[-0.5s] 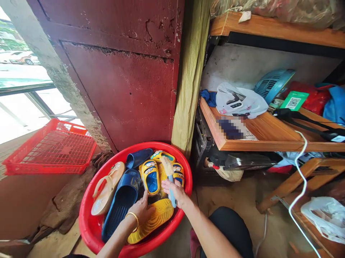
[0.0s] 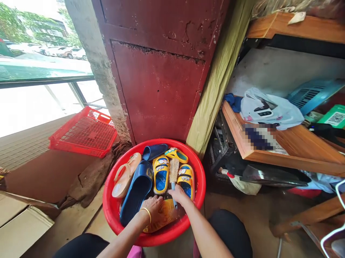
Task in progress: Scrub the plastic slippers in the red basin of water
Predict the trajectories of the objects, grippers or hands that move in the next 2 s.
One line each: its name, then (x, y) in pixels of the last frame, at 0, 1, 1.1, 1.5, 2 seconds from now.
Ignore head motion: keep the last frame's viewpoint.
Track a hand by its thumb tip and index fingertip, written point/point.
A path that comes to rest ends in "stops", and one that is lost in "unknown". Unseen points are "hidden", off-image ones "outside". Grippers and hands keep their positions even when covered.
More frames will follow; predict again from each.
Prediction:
scrub brush with pale bristles and gray-blue handle: (187, 171) (192, 161) (195, 162) (169, 174) (162, 172)
yellow slipper with teal insole: (163, 214) (166, 177) (168, 168) (157, 183) (156, 192)
left hand: (162, 220)/(162, 203) (163, 179)/(150, 172) (158, 174)/(148, 169) (153, 172)/(163, 172) (157, 174)/(162, 179)

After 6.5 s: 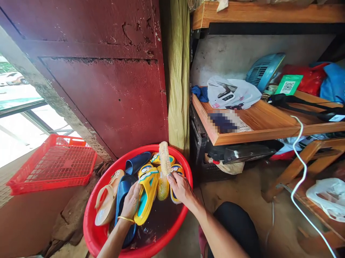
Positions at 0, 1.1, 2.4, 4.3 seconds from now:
scrub brush with pale bristles and gray-blue handle: (165, 163) (173, 161) (178, 162) (151, 183)
yellow slipper with teal insole: (147, 193) (156, 199) (141, 167) (141, 167)
small yellow sandal with blue insole: (177, 176) (177, 176) (176, 178) (126, 179)
left hand: (139, 185)/(143, 183) (149, 205)/(152, 193) (179, 180)/(175, 183) (134, 179)/(141, 181)
right hand: (168, 177)/(168, 181) (177, 171)/(177, 176) (184, 171)/(183, 174) (158, 198)/(157, 190)

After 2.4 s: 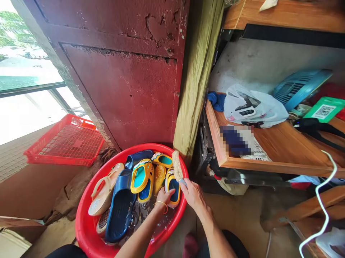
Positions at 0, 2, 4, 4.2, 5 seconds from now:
scrub brush with pale bristles and gray-blue handle: (178, 171) (147, 187) (140, 188) (139, 192) (145, 189)
small yellow sandal with blue insole: (173, 188) (124, 179) (138, 193) (137, 192) (134, 191)
left hand: (176, 188)/(172, 189) (132, 178)/(139, 181) (128, 195)/(135, 190) (126, 196)/(134, 189) (129, 195)/(135, 190)
right hand: (183, 183)/(181, 185) (150, 205)/(152, 195) (144, 211)/(146, 201) (144, 216)/(146, 206) (147, 208)/(150, 198)

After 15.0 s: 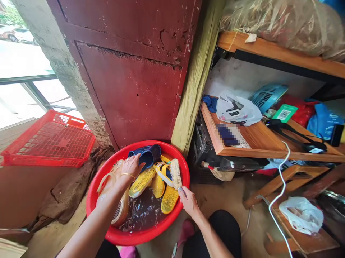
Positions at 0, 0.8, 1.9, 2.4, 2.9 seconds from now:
scrub brush with pale bristles and gray-blue handle: (177, 178) (178, 177) (152, 178) (159, 183) hidden
yellow slipper with teal insole: (142, 182) (142, 182) (136, 187) (138, 188) (138, 190)
large navy ribbed slipper: (145, 158) (142, 166) stops
left hand: (145, 163)/(143, 157) (161, 195)/(159, 183) (128, 188)/(130, 187) (130, 189)/(129, 184) (132, 188)/(133, 185)
right hand: (180, 190)/(177, 194) (180, 192)/(177, 195) (160, 193)/(158, 194) (167, 193)/(165, 192) unknown

